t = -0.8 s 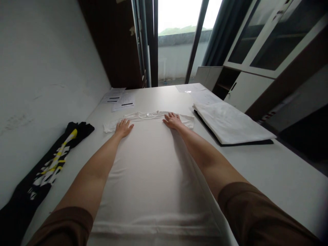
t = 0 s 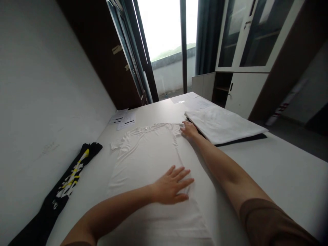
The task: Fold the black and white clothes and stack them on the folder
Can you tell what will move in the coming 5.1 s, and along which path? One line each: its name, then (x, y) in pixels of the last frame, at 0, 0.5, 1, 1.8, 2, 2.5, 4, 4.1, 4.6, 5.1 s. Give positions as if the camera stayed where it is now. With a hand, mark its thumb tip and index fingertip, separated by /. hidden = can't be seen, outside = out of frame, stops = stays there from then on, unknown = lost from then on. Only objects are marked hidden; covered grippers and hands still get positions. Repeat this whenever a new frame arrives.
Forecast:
white short-sleeved T-shirt: (149, 171) (150, 170) (149, 172) (143, 173) (138, 173) (131, 170) (126, 176) (128, 175) (130, 174) (131, 175)
left hand: (188, 197)/(193, 178) (194, 204)/(198, 203) (192, 206)/(195, 205) (165, 205)/(168, 207) (154, 209)/(157, 214) (142, 213)/(144, 218) (148, 221)/(148, 217) (150, 220)/(150, 217) (158, 219)/(161, 200) (161, 233)/(166, 203)
right hand: (182, 128)/(182, 123) (182, 127)/(183, 121) (177, 124)/(173, 122) (155, 121)/(153, 120) (150, 124)/(147, 123) (144, 126)/(143, 123) (149, 125)/(149, 125) (150, 129)/(149, 128) (146, 139)/(147, 133) (149, 138)/(151, 131)

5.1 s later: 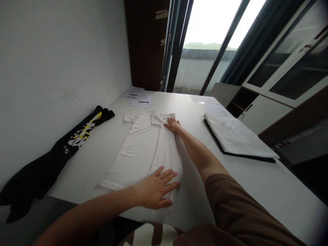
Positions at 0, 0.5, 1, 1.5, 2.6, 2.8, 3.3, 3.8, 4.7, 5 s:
left hand: (174, 205)/(180, 184) (175, 207)/(181, 185) (171, 191)/(178, 176) (172, 200)/(179, 183) (164, 185)/(169, 169) (163, 186)/(170, 169) (162, 176)/(166, 167) (161, 172)/(165, 167) stops
right hand: (164, 124)/(168, 119) (157, 128)/(155, 124) (165, 131)/(164, 126) (168, 139)/(165, 134) (167, 136)/(166, 131) (167, 137)/(165, 132) stops

